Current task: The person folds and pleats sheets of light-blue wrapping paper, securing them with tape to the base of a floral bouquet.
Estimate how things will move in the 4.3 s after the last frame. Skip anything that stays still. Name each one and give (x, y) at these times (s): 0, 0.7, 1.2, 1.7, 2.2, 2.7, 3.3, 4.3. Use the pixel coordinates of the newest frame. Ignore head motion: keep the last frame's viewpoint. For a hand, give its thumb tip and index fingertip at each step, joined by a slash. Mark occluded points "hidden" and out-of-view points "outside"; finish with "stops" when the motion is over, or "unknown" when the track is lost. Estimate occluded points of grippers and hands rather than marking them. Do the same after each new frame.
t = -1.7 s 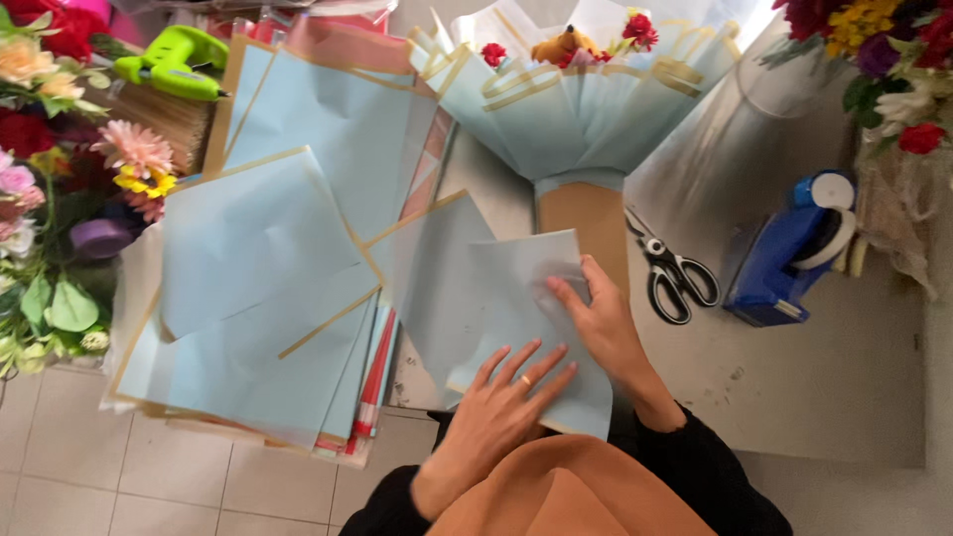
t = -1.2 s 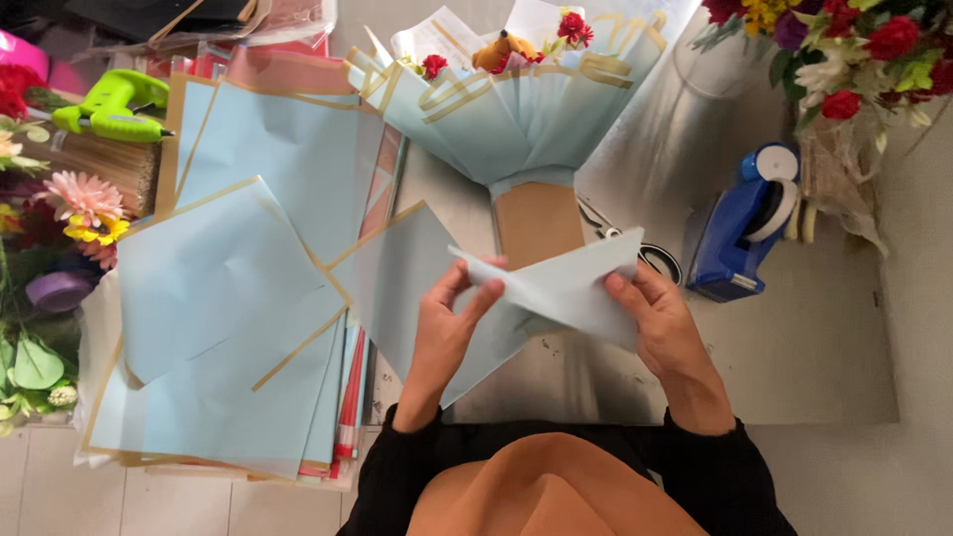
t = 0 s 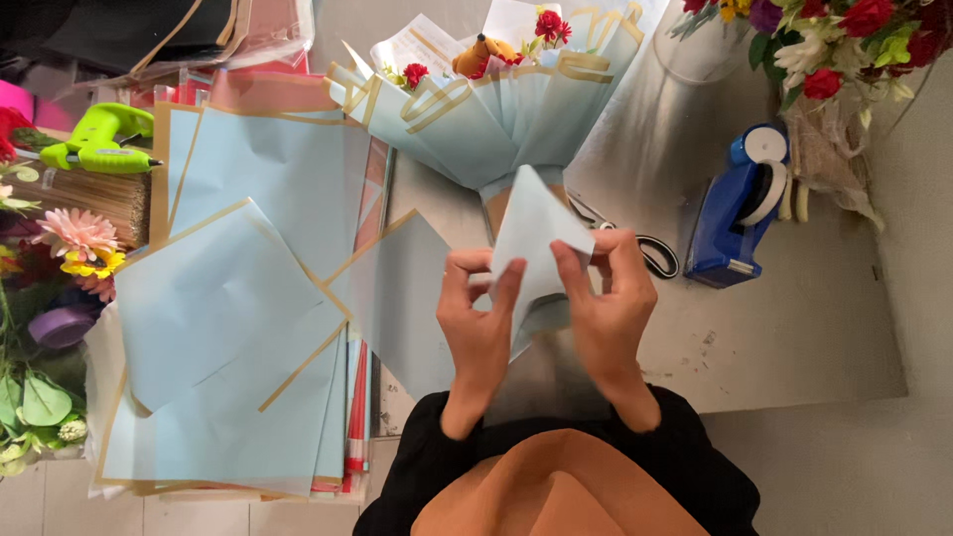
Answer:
light-blue wrapping paper sheet with gold edge: (533, 256) (526, 277) (527, 286) (541, 292) (538, 341) (535, 384) (531, 405) (523, 304)
left hand: (518, 260)/(499, 269) (528, 291)/(513, 292) (537, 319)/(519, 315) (543, 322)/(528, 326) (525, 348)/(523, 345) (525, 392)/(529, 391) (503, 421)/(523, 433) (519, 303)/(463, 225)
right hand: (559, 242)/(579, 254) (538, 302)/(543, 300) (551, 315)/(562, 314) (559, 321)/(560, 314) (549, 349)/(551, 349) (552, 397)/(548, 393) (553, 418)/(554, 425) (532, 294)/(558, 229)

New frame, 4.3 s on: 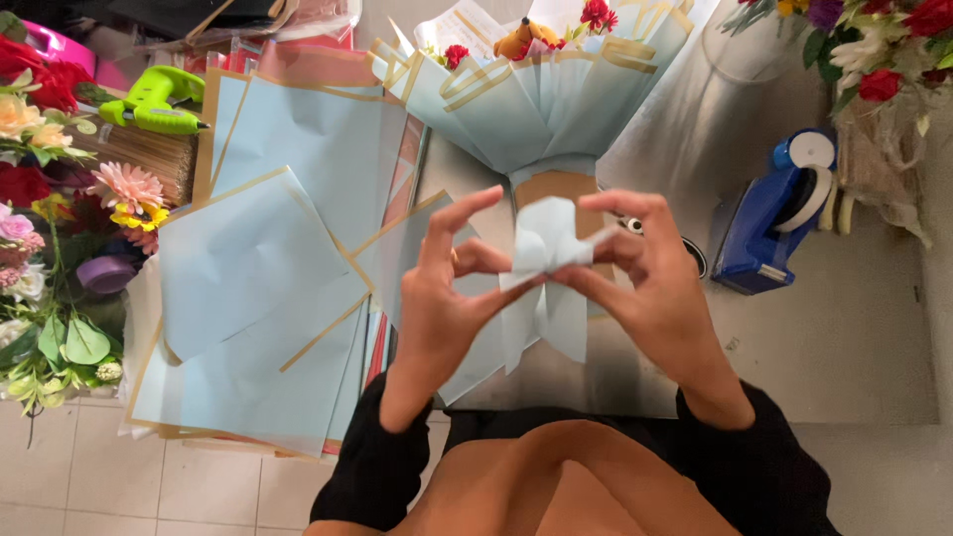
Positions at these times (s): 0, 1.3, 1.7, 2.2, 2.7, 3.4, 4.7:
light-blue wrapping paper sheet with gold edge: (546, 283) (553, 269) (545, 285) (470, 240) (469, 234) (456, 237) (534, 291)
left hand: (542, 281)/(494, 200) (536, 248)/(523, 241) (522, 244)/(519, 236) (413, 169)/(411, 176) (398, 170)/(396, 173) (396, 185)/(399, 193) (523, 233)/(512, 228)
right hand: (556, 275)/(588, 212) (544, 244)/(559, 205) (531, 266)/(537, 207) (630, 225)/(602, 194) (564, 279)/(583, 289) (547, 317)/(540, 321) (536, 217)/(534, 219)

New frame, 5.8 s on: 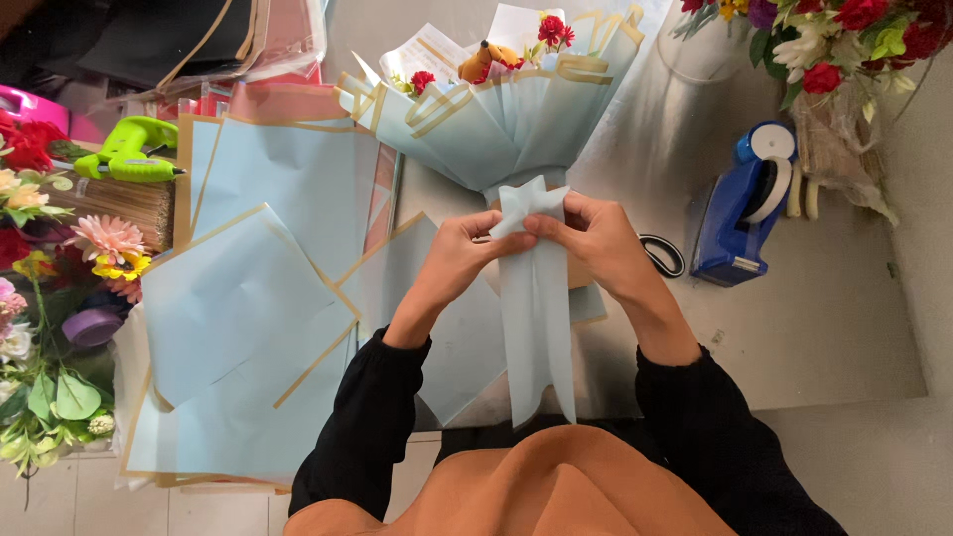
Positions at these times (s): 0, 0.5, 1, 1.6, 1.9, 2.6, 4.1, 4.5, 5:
light-blue wrapping paper sheet with gold edge: (533, 298) (538, 294) (535, 303) (537, 295) (530, 299) (534, 303) (481, 250) (475, 255) (520, 285)
left hand: (533, 241)/(522, 243) (535, 242)/(526, 242) (526, 252)/(525, 240) (548, 251)/(533, 247) (541, 257)/(536, 242) (525, 250)/(512, 250) (418, 206)/(411, 205) (419, 205)/(416, 203) (503, 236)/(485, 222)
right hand: (527, 220)/(525, 221) (529, 231)/(534, 227) (532, 242)/(543, 240) (529, 236)/(533, 218) (530, 233)/(534, 215) (531, 238)/(537, 231) (613, 293)/(641, 271) (563, 315)/(561, 316) (537, 269)/(559, 228)

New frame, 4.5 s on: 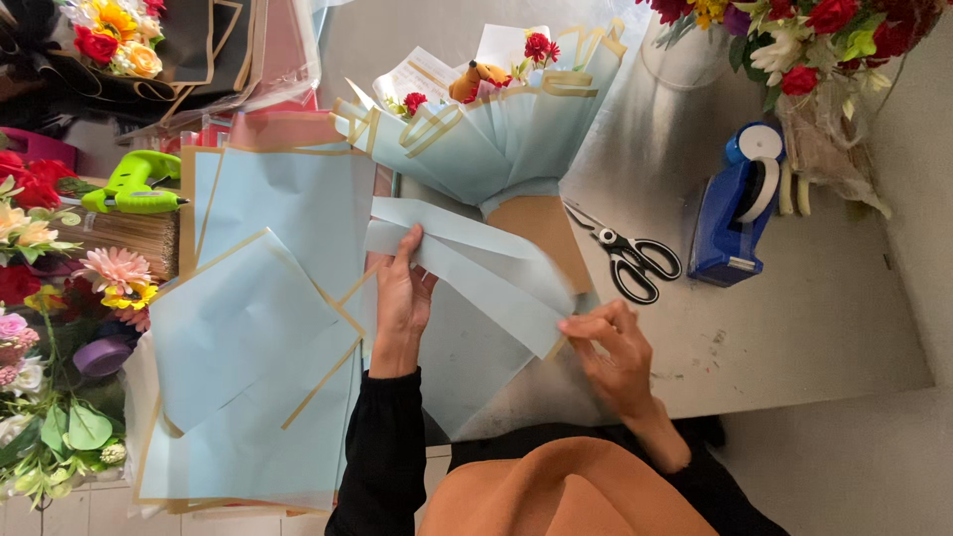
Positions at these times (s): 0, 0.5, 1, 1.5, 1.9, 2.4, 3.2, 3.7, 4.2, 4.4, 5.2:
light-blue wrapping paper sheet with gold edge: (474, 271) (519, 298) (516, 306) (521, 315) (516, 321) (504, 317) (511, 303) (512, 314) (512, 316) (515, 311) (512, 335)
left hand: (417, 224)/(414, 222) (500, 252)/(482, 238) (504, 269)/(485, 277) (505, 272)/(496, 271) (509, 270)/(498, 266) (503, 261)/(485, 255) (506, 261)/(462, 231) (502, 263)/(490, 247) (497, 263)/(477, 249) (512, 267)/(487, 249) (494, 267)/(476, 275)
right hand: (563, 325)/(561, 326) (534, 282)/(553, 241) (509, 274)/(514, 265) (520, 256)/(525, 258) (511, 267)/(513, 257) (513, 258)/(516, 253) (515, 253)/(512, 262) (510, 260)/(506, 259) (507, 260)/(509, 263) (504, 251)/(506, 268) (505, 268)/(507, 265)

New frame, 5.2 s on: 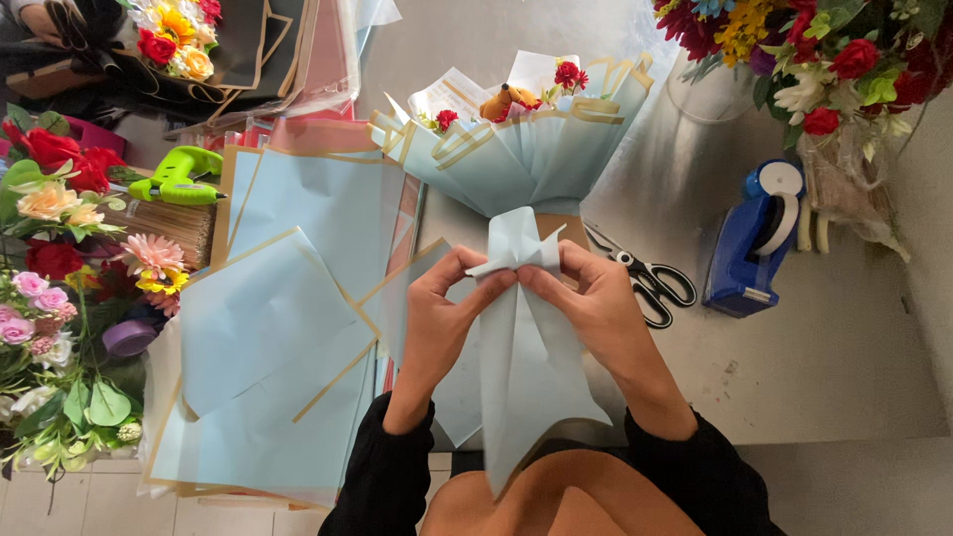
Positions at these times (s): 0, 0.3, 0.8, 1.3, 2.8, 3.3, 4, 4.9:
light-blue wrapping paper sheet with gold edge: (527, 342) (531, 327) (470, 276) (476, 272) (460, 301) (504, 305) (519, 325) (499, 300)
left hand: (514, 276)/(496, 282) (527, 285)/(502, 290) (414, 229)/(414, 226) (414, 232)/(416, 225) (396, 254)/(400, 250) (468, 271)/(463, 263) (500, 274)/(489, 276) (479, 251)/(473, 256)
right hand: (524, 278)/(526, 276) (523, 262)/(531, 264) (632, 314)/(632, 268) (599, 295)/(593, 285) (569, 333)/(575, 336) (562, 293)/(559, 250) (521, 268)/(517, 270) (567, 309)/(548, 266)

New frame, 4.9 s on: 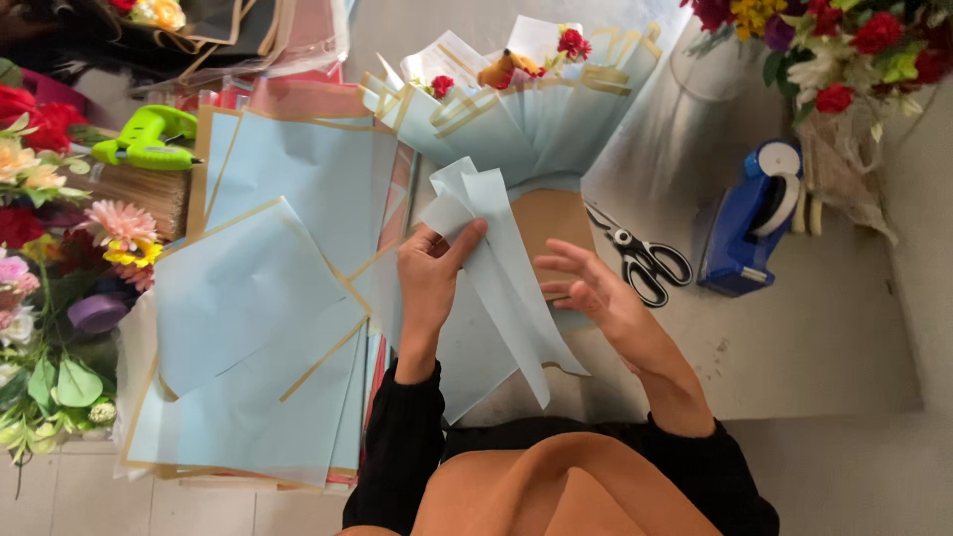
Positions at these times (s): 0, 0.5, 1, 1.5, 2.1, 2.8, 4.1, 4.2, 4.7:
light-blue wrapping paper sheet with gold edge: (500, 275) (526, 275) (564, 266) (573, 267) (598, 275) (597, 295) (553, 302) (548, 303) (537, 300)
left hand: (481, 224)/(474, 229) (524, 239)/(510, 233) (560, 226)/(552, 213) (575, 224)/(568, 211) (603, 228)/(588, 219) (591, 239)/(570, 244) (555, 244)/(542, 238) (552, 252)/(538, 243) (531, 241)/(522, 241)
right hand: (574, 285)/(551, 242) (777, 274)/(779, 270) (765, 270)/(761, 274) (749, 292)/(744, 294) (701, 273)/(691, 265) (598, 234)/(598, 213) (542, 235)/(548, 242) (539, 240)/(546, 248) (528, 240)/(540, 249)

